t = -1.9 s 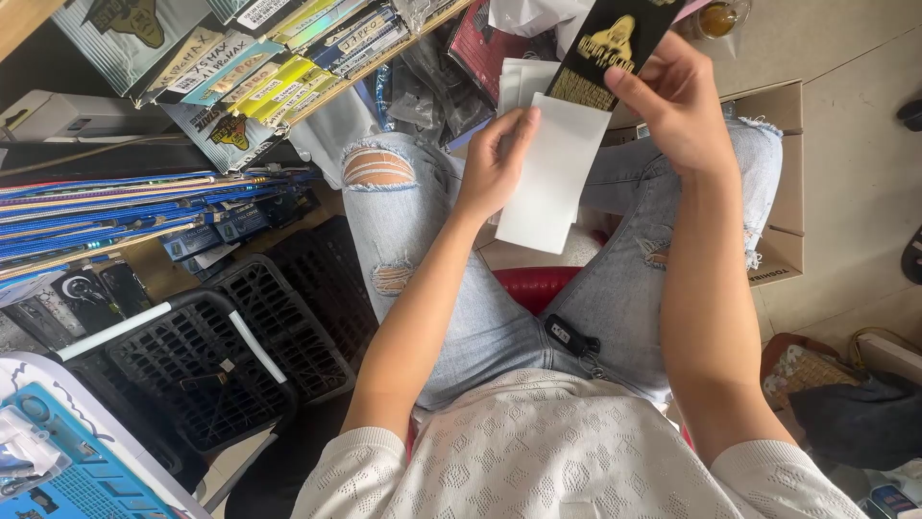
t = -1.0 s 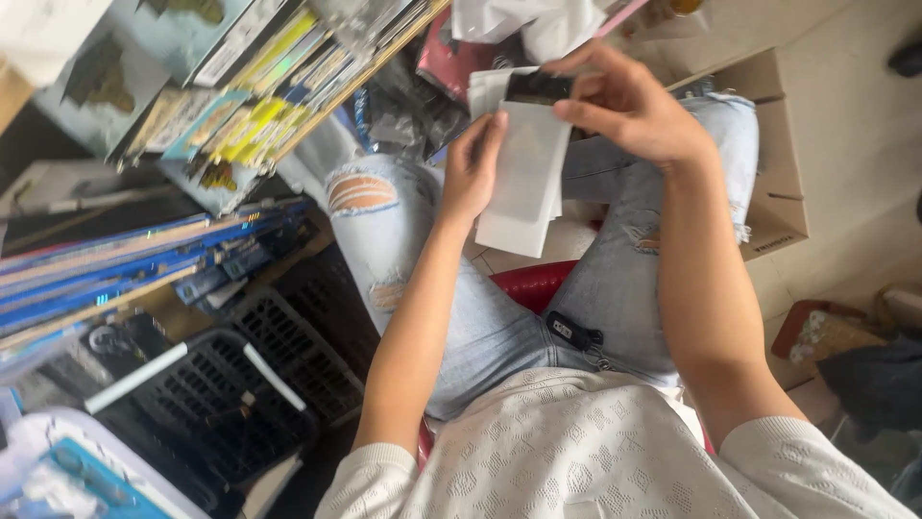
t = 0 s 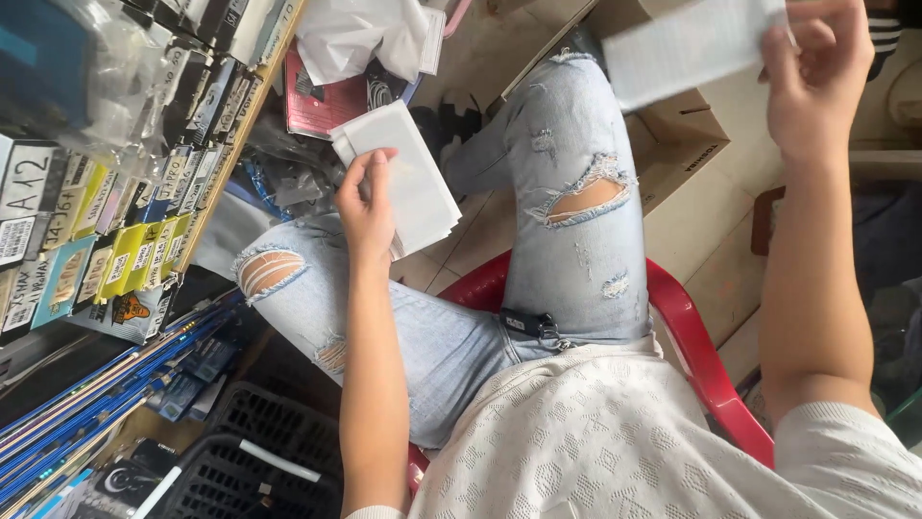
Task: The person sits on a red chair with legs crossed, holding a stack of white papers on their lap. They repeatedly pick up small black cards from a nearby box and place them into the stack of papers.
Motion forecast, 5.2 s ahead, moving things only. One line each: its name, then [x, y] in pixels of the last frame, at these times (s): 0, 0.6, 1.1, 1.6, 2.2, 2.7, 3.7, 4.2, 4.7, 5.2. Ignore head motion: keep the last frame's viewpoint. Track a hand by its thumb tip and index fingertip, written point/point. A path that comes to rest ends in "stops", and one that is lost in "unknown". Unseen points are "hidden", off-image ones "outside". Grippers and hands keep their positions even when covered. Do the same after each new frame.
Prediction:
stack of white sleeves: [403, 176] [414, 176] [420, 175] [422, 175] [376, 175] [360, 186] [406, 242] [401, 251] [406, 247] [408, 241]
translucent white sleeve: [694, 46] [630, 146] [638, 142] [656, 134] hidden hidden hidden hidden hidden hidden
black screen protector with gold print: hidden hidden hidden hidden hidden hidden hidden [383, 62] [402, 50] [395, 87]
translucent white sleeve: hidden hidden hidden hidden [381, 168] [382, 142] [389, 150] [389, 146] [386, 151] [376, 177]
left hand: [377, 156]/[396, 156] [391, 155]/[408, 159] [400, 153]/[416, 156] [393, 155]/[417, 150] [349, 166]/[321, 135] [339, 161]/[355, 137] [379, 183]/[398, 163] [372, 182]/[384, 205] [373, 176]/[389, 193] [357, 169]/[375, 189]
right hand: [774, 28]/[793, 32] [643, 147]/[646, 145] [669, 142]/[666, 141] [696, 124]/[694, 120] [385, 68]/[370, 59] [368, 77]/[368, 63] [389, 66]/[395, 77] [390, 49]/[418, 67] [412, 12]/[421, 23] [406, 22]/[422, 46]

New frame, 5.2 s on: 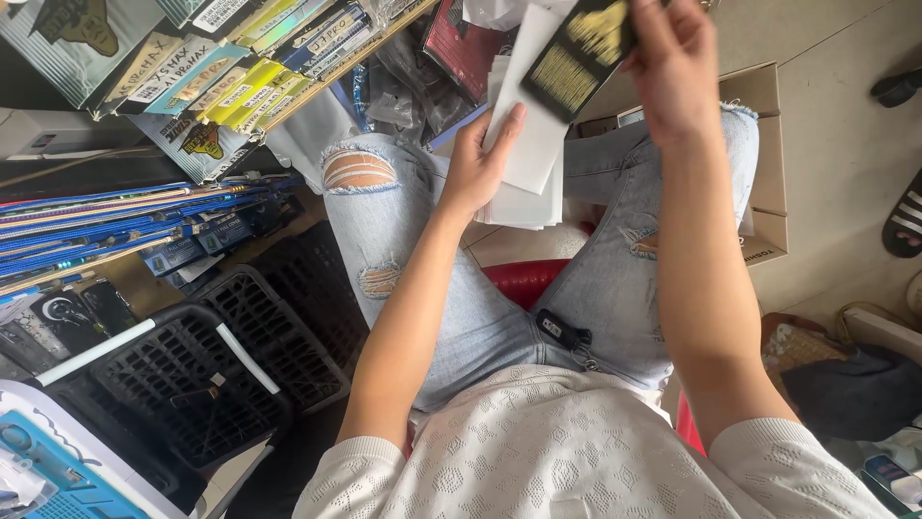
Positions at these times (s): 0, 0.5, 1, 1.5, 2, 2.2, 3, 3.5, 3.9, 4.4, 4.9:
stack of white sleeves: [524, 205] [525, 198] [524, 197] [521, 196] [524, 201] [525, 203] [527, 201] [521, 186] [525, 204] stops
black screen protector with gold print: [583, 55] [539, 62] [541, 51] [544, 47] [547, 61] [554, 61] [548, 57] [512, 46] [554, 60] [538, 50] [545, 40]
translucent white sleeve: [529, 130] [522, 146] [520, 145] [518, 148] [521, 153] [523, 156] [521, 152] [507, 136] [526, 155] [520, 149] [520, 150]
left hand: [519, 114]/[517, 141] [508, 109]/[523, 109] [507, 107]/[522, 94] [504, 108]/[520, 104] [513, 112]/[525, 111] [516, 116]/[528, 121] [511, 113]/[525, 107] [487, 100]/[501, 107] [516, 116]/[524, 129] [509, 110]/[521, 107] [508, 108]/[521, 109]
right hand: outside/[634, 29] [567, 59]/outside [567, 53]/[545, 11] [537, 90]/[526, 21] [563, 61]/[546, 19] [599, 25]/outside [587, 36]/outside [542, 103]/[503, 106] [605, 21]/outside [534, 98]/[500, 73] [527, 121]/[493, 82]

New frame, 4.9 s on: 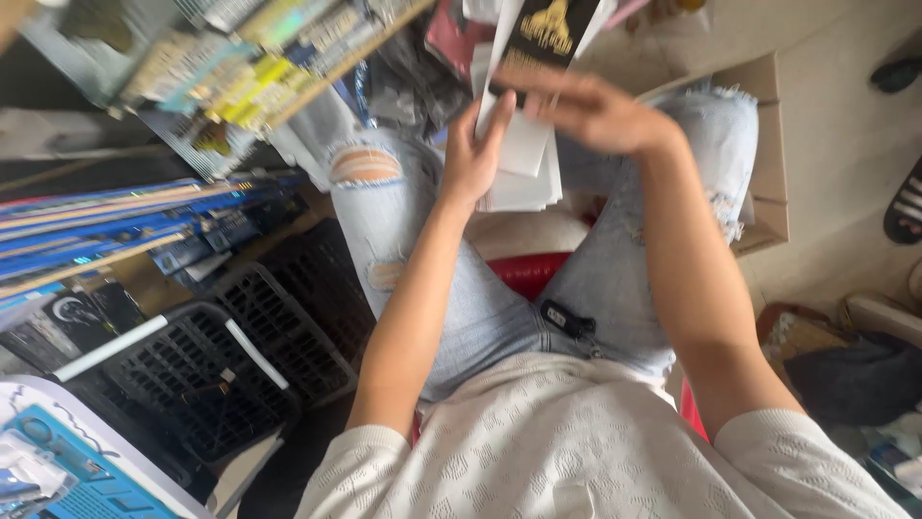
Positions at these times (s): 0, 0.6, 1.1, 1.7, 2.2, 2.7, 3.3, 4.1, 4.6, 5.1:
stack of white sleeves: [527, 187] [548, 193] [546, 192] [538, 187] [509, 75] [511, 66] [504, 69] [496, 80] [527, 80] [535, 138]
black screen protector with gold print: [545, 32] [565, 34] [567, 31] [552, 23] [578, 40] [639, 3] [587, 29] [550, 79] hidden hidden
translucent white sleeve: [521, 141] [535, 148] [538, 144] [529, 140] [545, 156] [549, 143] [544, 144] [528, 165] [554, 164] [822, 141]
left hand: [510, 100]/[522, 101] [525, 114]/[529, 106] [526, 108]/[537, 99] [516, 105]/[527, 115] [522, 103]/[536, 89] [537, 113]/[549, 122] [531, 107]/[547, 108] [522, 113]/[537, 106] [542, 125]/[543, 136] [516, 108]/[538, 116]
right hand: [529, 112]/[495, 75] [563, 62]/[535, 35] [602, 13]/outside [610, 22]/outside [590, 42]/[590, 33] outside [593, 49]/[605, 57] [553, 118]/[549, 65] [584, 120]/[577, 96] [919, 166]/outside

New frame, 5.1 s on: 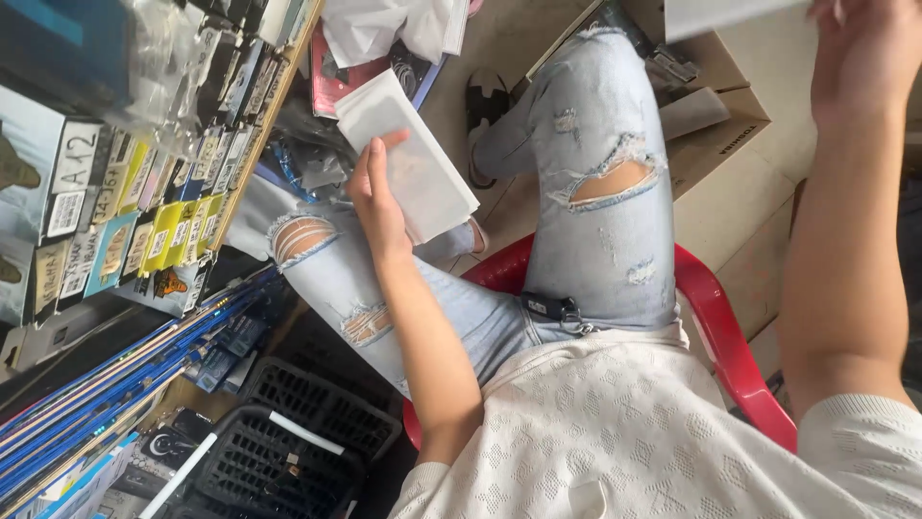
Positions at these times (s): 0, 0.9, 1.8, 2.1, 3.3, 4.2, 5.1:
stack of white sleeves: [411, 159] [412, 158] [344, 153] [360, 164] [424, 205] [414, 217] [411, 213]
translucent white sleeve: [728, 14] [686, 111] hidden hidden hidden hidden hidden
translucent white sleeve: hidden hidden hidden hidden [409, 113] [410, 112] [386, 125]
left hand: [373, 144]/[407, 136] [359, 145]/[409, 137] [317, 154]/[330, 121] [340, 161]/[345, 136] [392, 146]/[406, 124] [387, 157]/[403, 136] [362, 149]/[389, 146]
right hand: outside [692, 127]/[692, 122] outside outside [409, 22]/[433, 15] [428, 29]/[449, 44] outside

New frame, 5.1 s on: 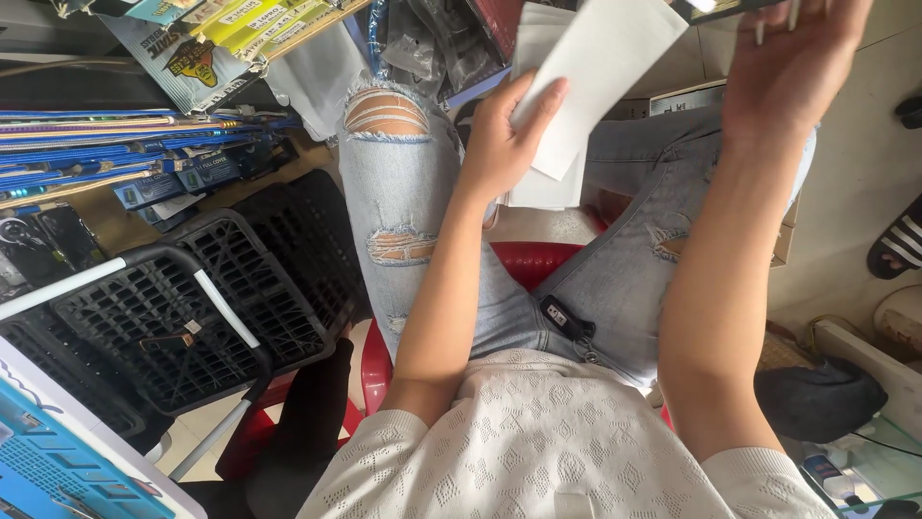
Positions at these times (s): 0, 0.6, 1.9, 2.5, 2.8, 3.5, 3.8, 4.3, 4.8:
black screen protector with gold print: [720, 7] [605, 38] [582, 26] [599, 20] [604, 30] [595, 39] [559, 28] [588, 40] [553, 27]
translucent white sleeve: [598, 79] [563, 129] [550, 119] [555, 124] [561, 129] [561, 127] [540, 110] [559, 124] [545, 112]
left hand: [562, 88]/[572, 99] [556, 86]/[572, 79] [545, 73]/[563, 47] [547, 77]/[561, 74] [557, 83]/[575, 77] [553, 82]/[566, 88] [529, 65]/[544, 52] [545, 78]/[560, 76] [528, 67]/[539, 45]
right hand: outside outside [610, 33]/outside [568, 86]/[545, 35] outside [647, 3]/outside [563, 106]/[542, 39] [646, 7]/outside [579, 95]/[548, 62]

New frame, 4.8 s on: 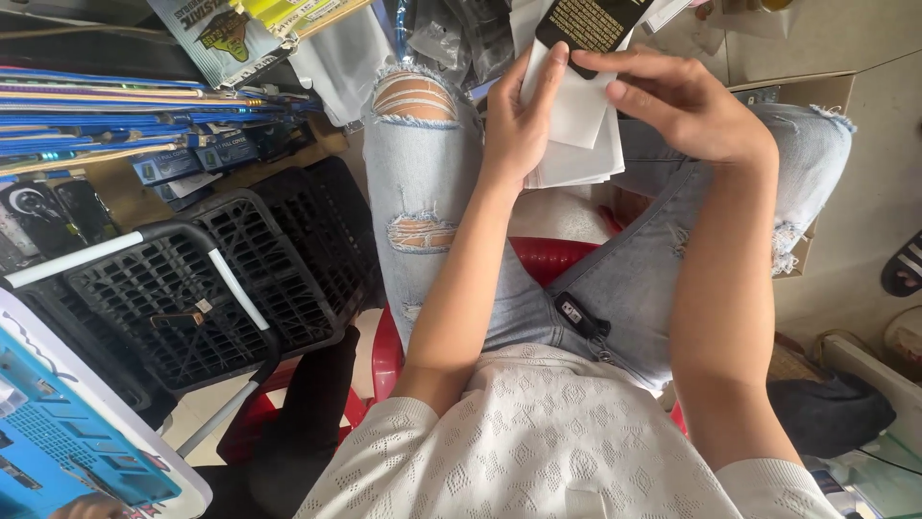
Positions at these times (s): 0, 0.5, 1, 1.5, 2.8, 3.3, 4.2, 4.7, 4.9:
stack of white sleeves: [579, 161] [589, 174] [598, 176] [603, 167] [577, 30] [584, 30] [584, 34] [571, 37] [566, 37]
black screen protector with gold print: [591, 20] [634, 18] [661, 20] [637, 19] [635, 65] [679, 25] [673, 38] [636, 35] hidden
translucent white sleeve: [576, 107] [594, 120] [611, 124] [607, 114] [586, 163] [608, 122] [602, 133] [597, 134] [596, 129]
left hand: [563, 60]/[574, 38] [589, 70]/[598, 83] [604, 76]/[615, 79] [601, 66]/[612, 59] [594, 66]/[580, 110] [606, 71]/[617, 89] [607, 76]/[573, 117] [598, 70]/[584, 109] [593, 63]/[586, 100]
right hand: [613, 90]/[584, 55] [631, 59]/outside outside [670, 10]/outside [657, 38]/[709, 72] outside/[770, 6] [669, 48]/[728, 58] [637, 76]/[651, 16] [622, 94]/[624, 58]

